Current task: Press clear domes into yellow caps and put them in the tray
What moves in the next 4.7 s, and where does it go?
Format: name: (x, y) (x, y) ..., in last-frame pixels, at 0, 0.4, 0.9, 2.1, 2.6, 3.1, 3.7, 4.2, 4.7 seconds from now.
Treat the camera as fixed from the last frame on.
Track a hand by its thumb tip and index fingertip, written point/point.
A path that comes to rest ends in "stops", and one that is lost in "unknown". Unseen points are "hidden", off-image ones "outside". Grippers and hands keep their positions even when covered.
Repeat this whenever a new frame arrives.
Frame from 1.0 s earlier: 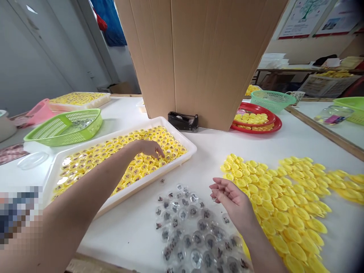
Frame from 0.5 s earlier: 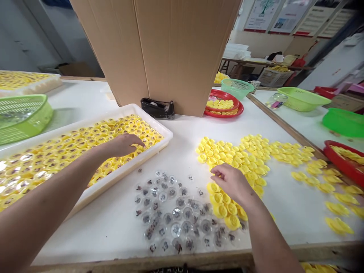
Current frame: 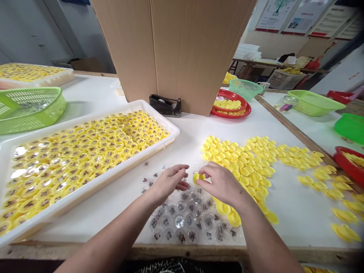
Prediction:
yellow cap: (198, 178) (174, 166) (178, 170) (183, 176) (180, 171) (183, 172) (138, 135) hidden hidden
clear dome: hidden hidden (192, 171) (186, 175) (182, 174) hidden hidden hidden hidden
left hand: (186, 170)/(190, 168) (170, 161)/(175, 161) (174, 164)/(178, 164) (184, 178)/(185, 169) (183, 172)/(182, 170) (182, 178)/(184, 174) (138, 134)/(141, 132) (138, 133)/(144, 129) (177, 172)/(180, 169)
right hand: (200, 179)/(200, 179) (196, 177)/(191, 173) (191, 170)/(186, 168) (187, 177)/(182, 174) (184, 176)/(183, 168) (184, 176)/(183, 176) (196, 164)/(196, 158) (215, 159)/(213, 158) (204, 161)/(206, 156)

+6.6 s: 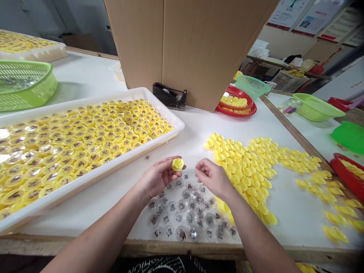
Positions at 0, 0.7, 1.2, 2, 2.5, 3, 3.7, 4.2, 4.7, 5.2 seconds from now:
yellow cap: (177, 165) (180, 167) (183, 169) (182, 172) (182, 172) (183, 171) (180, 168) (181, 168) (159, 131) (140, 119)
clear dome: (197, 173) (185, 171) (184, 169) (183, 171) (184, 171) (184, 171) (182, 171) (181, 172) hidden hidden
left hand: (174, 162)/(180, 159) (176, 162)/(183, 162) (179, 166)/(184, 164) (180, 164)/(181, 170) (181, 166)/(180, 170) (182, 168)/(183, 168) (187, 174)/(189, 167) (183, 173)/(182, 166) (161, 132)/(158, 127) (139, 122)/(142, 120)
right hand: (198, 171)/(196, 171) (186, 171)/(182, 163) (185, 172)/(181, 164) (185, 176)/(181, 168) (184, 177)/(182, 169) (185, 176)/(183, 169) (186, 173)/(184, 171) (185, 172)/(184, 168) (196, 163)/(196, 155) (198, 165)/(197, 156)

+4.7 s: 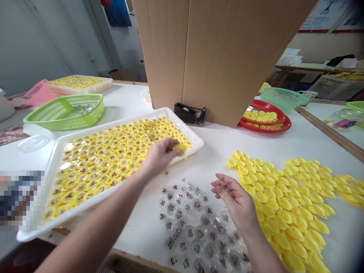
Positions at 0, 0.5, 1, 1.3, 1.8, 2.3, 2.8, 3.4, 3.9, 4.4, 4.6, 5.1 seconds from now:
yellow cap: (180, 149) (163, 136) hidden hidden hidden hidden hidden hidden hidden hidden hidden hidden
yellow cap: hidden hidden hidden (237, 163) (197, 177) (181, 175) (188, 183) (193, 191) (194, 192) (195, 190) (193, 190) (190, 187)
clear dome: hidden hidden hidden hidden hidden (198, 191) (208, 188) (196, 190) (196, 192) (197, 190) (195, 191) (192, 192)
left hand: (181, 151)/(179, 145) (162, 139)/(164, 137) (160, 144)/(165, 142) (177, 152)/(180, 147) (191, 179)/(195, 174) (176, 172)/(181, 168) (185, 180)/(190, 177) (190, 184)/(195, 184) (191, 186)/(195, 189) (193, 190)/(195, 183) (193, 192)/(195, 183) (194, 193)/(193, 185)
right hand: (217, 187)/(217, 176) (219, 188)/(218, 177) (232, 182)/(230, 176) (240, 169)/(235, 163) (202, 180)/(204, 175) (201, 193)/(195, 193) (211, 186)/(207, 189) (197, 189)/(196, 182) (201, 197)/(191, 186) (198, 196)/(193, 186) (198, 195)/(192, 186) (195, 194)/(193, 182)

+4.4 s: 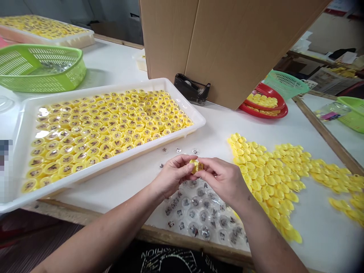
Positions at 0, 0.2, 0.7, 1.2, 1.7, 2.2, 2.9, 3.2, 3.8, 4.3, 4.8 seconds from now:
yellow cap: (196, 165) (195, 165) (192, 163) (195, 166) (154, 103) hidden hidden hidden hidden hidden hidden
yellow cap: hidden hidden hidden hidden hidden hidden hidden hidden (227, 178) (198, 171) (201, 173)
clear dome: hidden hidden hidden hidden hidden hidden hidden hidden hidden (218, 186) (218, 170)
left hand: (195, 165)/(197, 159) (195, 167)/(197, 159) (198, 167)/(195, 161) (199, 172)/(196, 167) (158, 107)/(158, 103) unknown
right hand: (199, 171)/(195, 162) (199, 170)/(194, 161) (196, 169)/(196, 158) (197, 172)/(198, 168) (213, 161)/(212, 152) (215, 162)/(211, 163) (211, 172)/(209, 172) (264, 188)/(261, 193) (247, 186)/(244, 189) (220, 184)/(218, 186) (218, 173)/(216, 172)

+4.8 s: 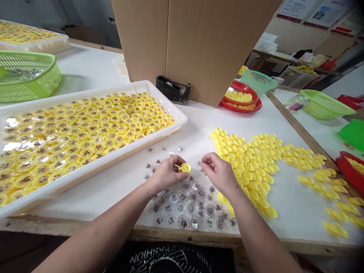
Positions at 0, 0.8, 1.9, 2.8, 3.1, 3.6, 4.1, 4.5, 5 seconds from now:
yellow cap: (185, 168) (188, 167) (187, 169) (189, 171) (189, 171) (191, 170) (188, 165) (188, 166) (142, 99)
clear dome: (201, 163) (190, 167) (190, 169) (193, 172) (192, 170) (193, 170) (189, 169) hidden hidden
left hand: (188, 175)/(186, 167) (192, 174)/(192, 166) (189, 177)/(190, 165) (188, 178)/(192, 168) (188, 178)/(192, 168) (187, 181)/(195, 166) (192, 171)/(189, 164) (190, 170)/(188, 166) (147, 105)/(144, 101)
right hand: (201, 165)/(199, 165) (194, 172)/(190, 164) (191, 174)/(188, 164) (194, 177)/(190, 165) (192, 176)/(190, 167) (195, 174)/(193, 167) (192, 173)/(193, 163) (191, 172)/(190, 169) (199, 165)/(198, 158)

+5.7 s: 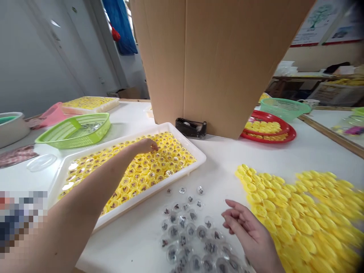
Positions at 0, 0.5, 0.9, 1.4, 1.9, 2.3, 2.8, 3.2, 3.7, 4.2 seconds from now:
yellow cap: hidden (249, 185) (228, 192) (180, 197) (189, 204) (191, 211) (193, 213) (198, 220) (195, 217) (199, 218)
clear dome: (200, 190) (200, 190) (200, 190) (200, 189) (199, 202) (194, 209) (196, 212) (201, 220) (199, 217) (202, 216)
left hand: (152, 149)/(156, 149) (183, 194)/(187, 186) (188, 199)/(191, 197) (179, 191)/(182, 189) (185, 199)/(190, 195) (189, 207)/(193, 204) (193, 213)/(199, 203) (196, 217)/(202, 212) (195, 219)/(197, 212) (197, 223)/(199, 209)
right hand: (226, 215)/(225, 203) (251, 188)/(253, 188) (230, 193)/(231, 191) (200, 193)/(197, 187) (200, 209)/(195, 198) (195, 217)/(191, 205) (199, 219)/(195, 206) (202, 227)/(195, 215) (200, 223)/(193, 210) (201, 225)/(201, 216)

